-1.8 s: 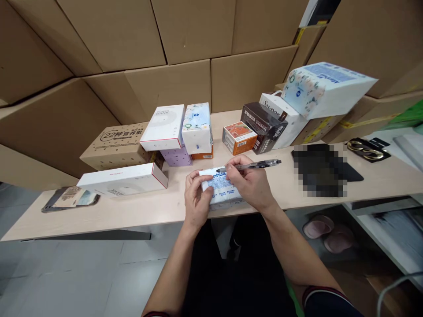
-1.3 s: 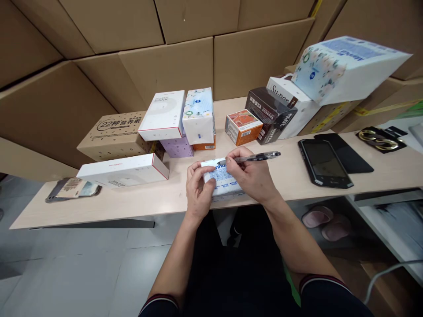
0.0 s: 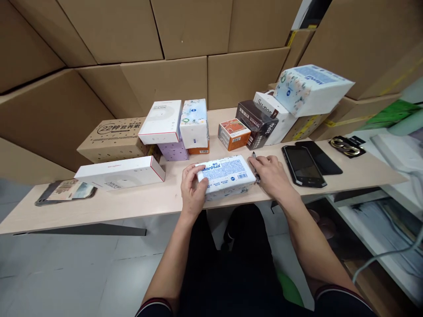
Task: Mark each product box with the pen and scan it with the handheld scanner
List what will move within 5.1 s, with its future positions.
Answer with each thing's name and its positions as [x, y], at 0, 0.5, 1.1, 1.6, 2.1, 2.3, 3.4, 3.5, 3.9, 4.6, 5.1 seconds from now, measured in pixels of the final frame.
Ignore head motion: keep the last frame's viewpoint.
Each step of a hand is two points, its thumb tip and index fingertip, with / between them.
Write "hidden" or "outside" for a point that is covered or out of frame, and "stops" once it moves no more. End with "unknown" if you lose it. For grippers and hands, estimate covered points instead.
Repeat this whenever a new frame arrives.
white and blue Manhua tissue pack: [225, 177] [226, 177] [226, 179] [212, 182] [212, 181] [212, 180] [217, 180] [219, 180] [227, 177] stops
black handheld scanner: [303, 166] [300, 163] [285, 171] [233, 180] [229, 179] [231, 178] [240, 178] [246, 177] [292, 167] [297, 161] [300, 164]
left hand: [205, 178]/[205, 168] [205, 178]/[203, 167] [209, 179]/[204, 167] [210, 186]/[212, 174] [213, 185]/[216, 174] [214, 185]/[217, 172] [217, 187]/[209, 163] [218, 187]/[208, 162] [222, 188]/[210, 161] [222, 191]/[211, 162] [212, 194]/[210, 166]
right hand: [259, 172]/[249, 160] [282, 172]/[311, 159] [278, 179]/[307, 165] [230, 194]/[254, 172] [227, 192]/[250, 171] [229, 191]/[252, 171] [236, 192]/[261, 170] [241, 190]/[269, 169] [282, 176]/[311, 163] [287, 169]/[312, 159] [262, 183]/[266, 160]

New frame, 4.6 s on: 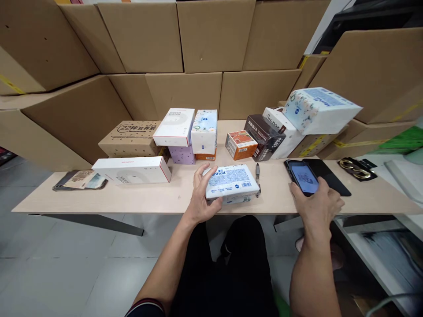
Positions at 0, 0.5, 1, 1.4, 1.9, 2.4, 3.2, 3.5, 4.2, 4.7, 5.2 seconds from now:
white and blue Manhua tissue pack: [231, 183] [231, 184] [221, 183] [190, 169] stops
small orange and green box: [241, 144] [241, 144] [241, 144] [241, 144] [238, 144] [233, 171] [239, 168] [240, 168] [246, 175] [246, 177] [243, 172]
left hand: [224, 197]/[218, 168] [215, 199]/[216, 171] [210, 200]/[203, 182] [215, 207]/[223, 201] [217, 188]/[219, 188] [222, 187]/[224, 178] [228, 191]/[228, 176] [230, 192]/[230, 175] [233, 196]/[233, 176] [239, 202]/[244, 184] [233, 200]/[242, 184]
right hand: [292, 184]/[319, 177] [265, 195]/[271, 173] [229, 193]/[230, 165] [208, 180]/[209, 161] [235, 152]/[243, 142] [232, 182]/[241, 167] [249, 181]/[249, 174] [252, 180]/[250, 168] [253, 179]/[257, 161] [268, 175]/[262, 165] [250, 182]/[260, 161]

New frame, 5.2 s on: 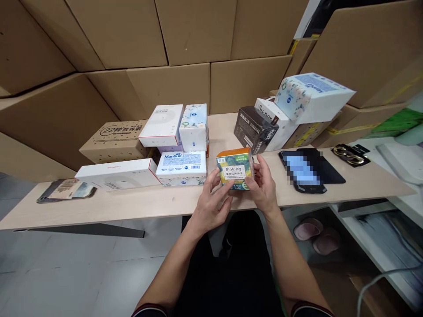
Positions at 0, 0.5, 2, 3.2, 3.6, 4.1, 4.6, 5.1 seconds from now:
black pen: [250, 165] [250, 165] [256, 163] [271, 163] [263, 178] [254, 174] stops
black handheld scanner: [302, 171] [302, 171] [302, 171] [302, 171] [302, 171] [302, 171] [296, 173] [283, 185]
left hand: [228, 198]/[235, 181] [224, 192]/[229, 180] [226, 191]/[229, 178] stops
right hand: [244, 178]/[254, 155] [250, 170]/[237, 171] [245, 160]/[241, 166] [255, 159]/[251, 164] [267, 177]/[258, 165] [279, 172]/[291, 160] [282, 181]/[308, 169] [270, 197]/[300, 177]

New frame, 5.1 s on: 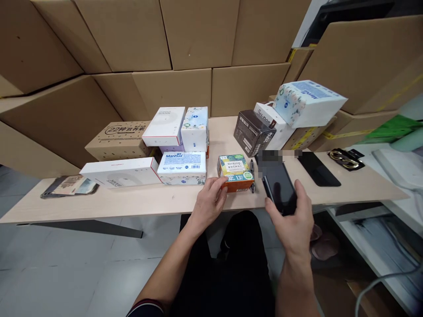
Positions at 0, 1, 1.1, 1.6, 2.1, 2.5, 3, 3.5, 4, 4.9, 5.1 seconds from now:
black handheld scanner: [278, 184] [240, 182] [240, 183] [240, 184] [241, 184] [241, 184] [272, 179] [293, 179] [290, 175] stops
small orange and green box: [236, 173] [222, 170] [221, 170] [221, 170] [221, 170] [221, 170] [235, 172] [235, 172] [235, 172] [193, 158] [185, 155]
left hand: [224, 189]/[228, 178] [226, 190]/[228, 173] [226, 190]/[228, 172] [227, 190]/[227, 172] [228, 190]/[228, 171] [227, 191]/[226, 171] [227, 190]/[228, 173] [228, 191]/[230, 174] [226, 191]/[230, 173] [222, 206]/[230, 207] [222, 205]/[231, 206]
right hand: [267, 198]/[295, 179] [236, 200]/[258, 181] [236, 200]/[258, 182] [236, 201]/[259, 181] [236, 201]/[260, 181] [236, 201]/[260, 181] [259, 195]/[292, 178] [282, 189]/[306, 175] [274, 183]/[295, 170] [205, 176]/[205, 141] [196, 165]/[192, 144]

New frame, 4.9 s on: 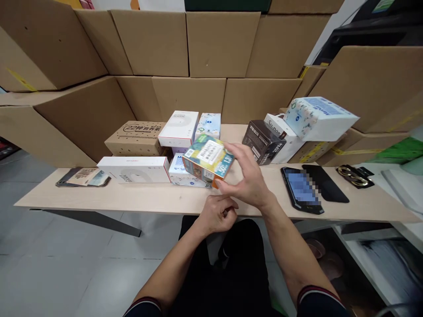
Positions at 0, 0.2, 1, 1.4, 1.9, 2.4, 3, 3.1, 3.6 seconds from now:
small orange and green box: [208, 160] [198, 157] [199, 152] stops
dark brown product box: [264, 142] [264, 142] [262, 141] [255, 139] [267, 170] [259, 178] [260, 184] [259, 185] [256, 187]
left hand: [230, 209]/[238, 211] [230, 209]/[238, 211] [230, 207]/[239, 209] [230, 206]/[239, 209] [231, 203]/[241, 197] [231, 200]/[224, 172] [228, 199]/[227, 183] [229, 199]/[228, 185] [233, 193]/[230, 180]
right hand: [218, 178]/[222, 145] [208, 167]/[206, 147] [263, 149]/[274, 136] [267, 155]/[280, 145] [284, 183]/[296, 161] [277, 194]/[290, 169] [286, 197]/[295, 180] [285, 200]/[295, 184] [285, 203]/[289, 202]

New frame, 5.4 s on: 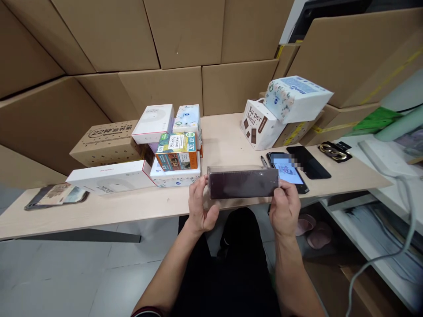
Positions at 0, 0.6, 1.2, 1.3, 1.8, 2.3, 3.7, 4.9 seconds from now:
black pen: [264, 162] [267, 168] [286, 159] [286, 159] [267, 171] [265, 170] [265, 183] [265, 183]
dark brown product box: [243, 183] [240, 177] [238, 176] [239, 177] [236, 175] stops
left hand: [217, 208]/[204, 180] [226, 197]/[229, 188] [228, 196]/[230, 188] [228, 196]/[231, 187] [229, 194]/[232, 186] stops

